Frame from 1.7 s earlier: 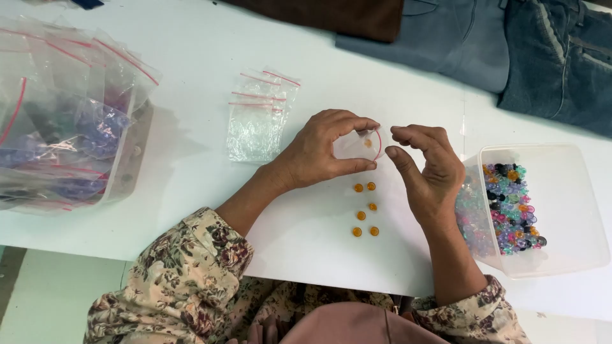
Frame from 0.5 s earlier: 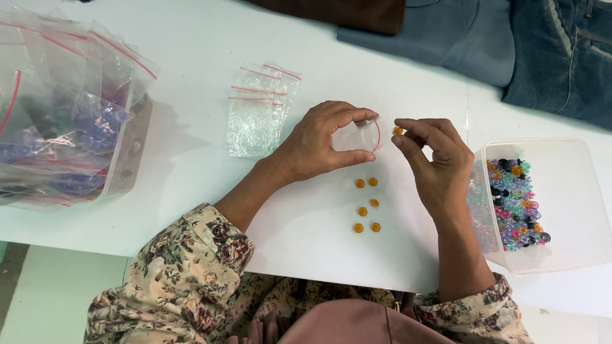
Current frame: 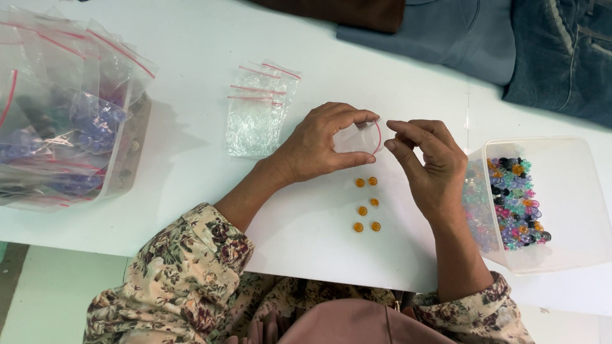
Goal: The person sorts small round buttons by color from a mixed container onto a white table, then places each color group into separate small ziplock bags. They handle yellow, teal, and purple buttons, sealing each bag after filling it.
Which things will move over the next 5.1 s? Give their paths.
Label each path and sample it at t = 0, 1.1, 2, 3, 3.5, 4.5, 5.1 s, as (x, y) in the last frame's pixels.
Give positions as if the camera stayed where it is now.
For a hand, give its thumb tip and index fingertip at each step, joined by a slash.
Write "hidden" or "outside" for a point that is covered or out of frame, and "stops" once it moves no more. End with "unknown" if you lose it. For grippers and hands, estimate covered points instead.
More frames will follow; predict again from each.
small clear ziplock bag with red seal: (358, 139) (356, 134) (358, 141) (368, 160) (369, 164) (367, 155) (366, 156)
round yellow button: (360, 183) (375, 164) hidden hidden hidden hidden hidden
round yellow button: (362, 210) (362, 210) (362, 210) (405, 168) hidden hidden hidden
round yellow button: (374, 203) (374, 203) (374, 203) (389, 179) (398, 165) hidden hidden
round yellow button: (358, 227) (358, 227) (358, 227) (358, 227) (358, 227) (392, 203) hidden
round yellow button: (376, 226) (376, 226) (376, 226) (376, 226) (376, 226) (405, 206) (393, 157)
left hand: (373, 161)/(375, 118) (370, 158)/(372, 114) (372, 164)/(376, 122) (381, 184)/(386, 143) (384, 187)/(389, 146) (381, 181)/(385, 138) (381, 181)/(386, 139)
right hand: (389, 141)/(392, 123) (377, 173)/(373, 157) (399, 148)/(402, 137) (402, 178)/(408, 161) (397, 170)/(402, 154) (390, 210)/(390, 197) (396, 163)/(396, 148)

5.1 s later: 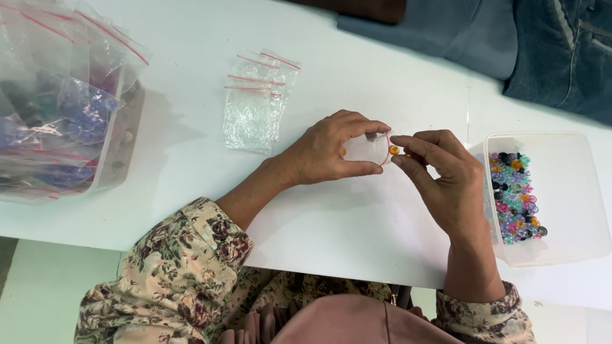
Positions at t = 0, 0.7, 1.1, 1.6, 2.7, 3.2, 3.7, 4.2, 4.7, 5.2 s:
small clear ziplock bag with red seal: (366, 148) (369, 138) (365, 142) (405, 126) (396, 129) (400, 139) (403, 136) (398, 143) (399, 135) (391, 138)
left hand: (381, 174)/(386, 131) (379, 134)/(396, 120) (365, 129)/(391, 129) (378, 156)/(389, 125) (382, 140)/(375, 140) (379, 143)/(372, 145) (383, 146)/(374, 150) (389, 160)/(381, 159) (386, 152)/(381, 150) (389, 153)/(379, 152)
right hand: (397, 155)/(397, 140) (419, 139)/(424, 122) (367, 163)/(375, 145) (396, 145)/(397, 141) (398, 143)/(399, 148) (388, 150)/(391, 148) (400, 144)/(398, 148) (409, 143)/(409, 143) (392, 149)/(395, 152) (385, 151)/(388, 148)

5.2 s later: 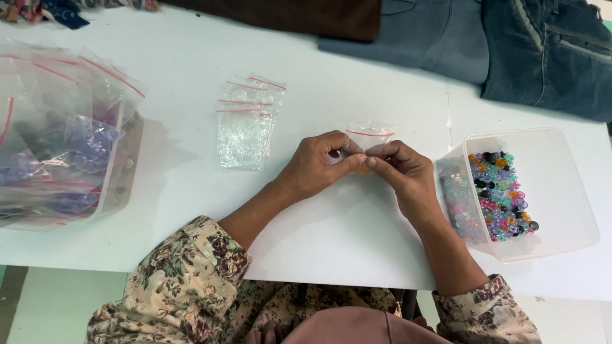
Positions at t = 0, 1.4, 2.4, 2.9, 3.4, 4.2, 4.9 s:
small clear ziplock bag with red seal: (367, 146) (363, 159) (212, 167) (92, 146) (56, 164) (63, 170) (66, 174)
left hand: (366, 160)/(358, 160) (358, 158)/(358, 153) outside (24, 171)/(8, 146) (17, 174)/(5, 160) (32, 206)/(0, 181) (58, 189)/(29, 168)
right hand: (364, 159)/(367, 156) (375, 164)/(378, 151) (220, 159)/(223, 158) (65, 136)/(67, 113) (45, 133)/(27, 89) (88, 157)/(78, 150) (94, 166)/(66, 167)

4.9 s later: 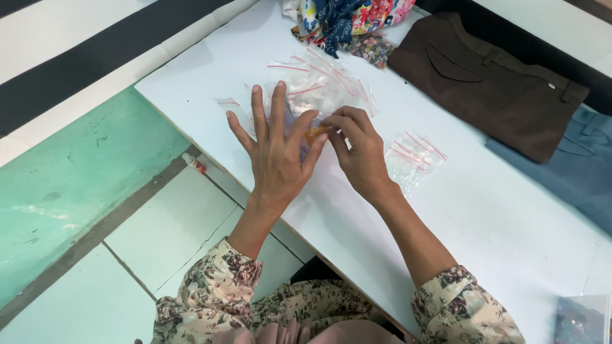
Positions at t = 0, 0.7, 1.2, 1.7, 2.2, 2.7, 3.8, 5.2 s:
small clear ziplock bag with red seal: (318, 127) (318, 128) (318, 142) stops
round teal button: hidden hidden hidden hidden hidden hidden (482, 242) (465, 236)
round teal button: hidden hidden hidden hidden hidden hidden (504, 261) (480, 244)
left hand: (325, 131)/(315, 114) (324, 136)/(313, 111) (532, 211)/(533, 189) outside (572, 319)/(584, 319) (601, 330)/(602, 331) (477, 244)/(483, 237) (576, 328)/(575, 339)
right hand: (329, 131)/(323, 123) (336, 131)/(332, 123) (563, 211)/(568, 200) outside outside outside (502, 267)/(504, 255) outside

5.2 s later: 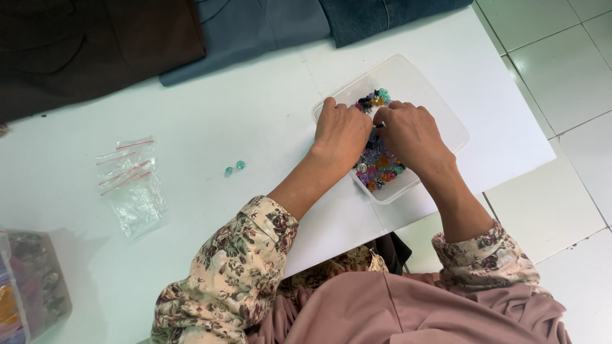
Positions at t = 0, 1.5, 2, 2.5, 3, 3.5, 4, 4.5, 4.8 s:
round teal button: hidden hidden hidden hidden hidden (348, 127) (241, 220) (236, 219) (236, 219)
left hand: (345, 131)/(349, 140) (260, 180)/(253, 168) (346, 137)/(353, 146) (346, 132)/(351, 137) (352, 124)/(355, 135) (345, 132)/(358, 118) (245, 223)/(241, 213) (251, 210)/(245, 193) (340, 145)/(342, 148)
right hand: (387, 132)/(380, 125) (295, 179)/(288, 172) (379, 137)/(371, 130) (383, 137)/(379, 135) (368, 129)/(371, 121) (373, 121)/(373, 117) (264, 214)/(255, 209) (284, 212)/(277, 208) (370, 134)/(366, 124)

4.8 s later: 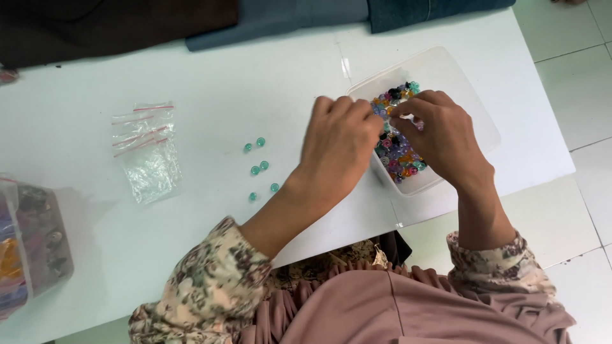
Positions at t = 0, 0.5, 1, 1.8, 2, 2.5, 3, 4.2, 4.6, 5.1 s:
small empty clear ziplock bag: (146, 173) (146, 173) (146, 173) (146, 173) (146, 173) (146, 173) (146, 173) (146, 173) (146, 173) (131, 163)
left hand: (371, 130)/(374, 134) (365, 127)/(373, 131) (350, 124)/(349, 123) (265, 219)/(258, 209) (283, 204)/(282, 193) (408, 116)/(406, 127) (396, 109)/(399, 121) (258, 237)/(249, 228) (140, 165)/(107, 159) (105, 160)/(105, 154)
right hand: (400, 123)/(398, 112) (402, 139)/(395, 132) (397, 110)/(394, 105) (282, 211)/(276, 204) (316, 218)/(307, 213) (427, 152)/(422, 138) (426, 142)/(421, 130) (277, 235)/(273, 226) (221, 176)/(215, 172) (224, 163)/(216, 157)

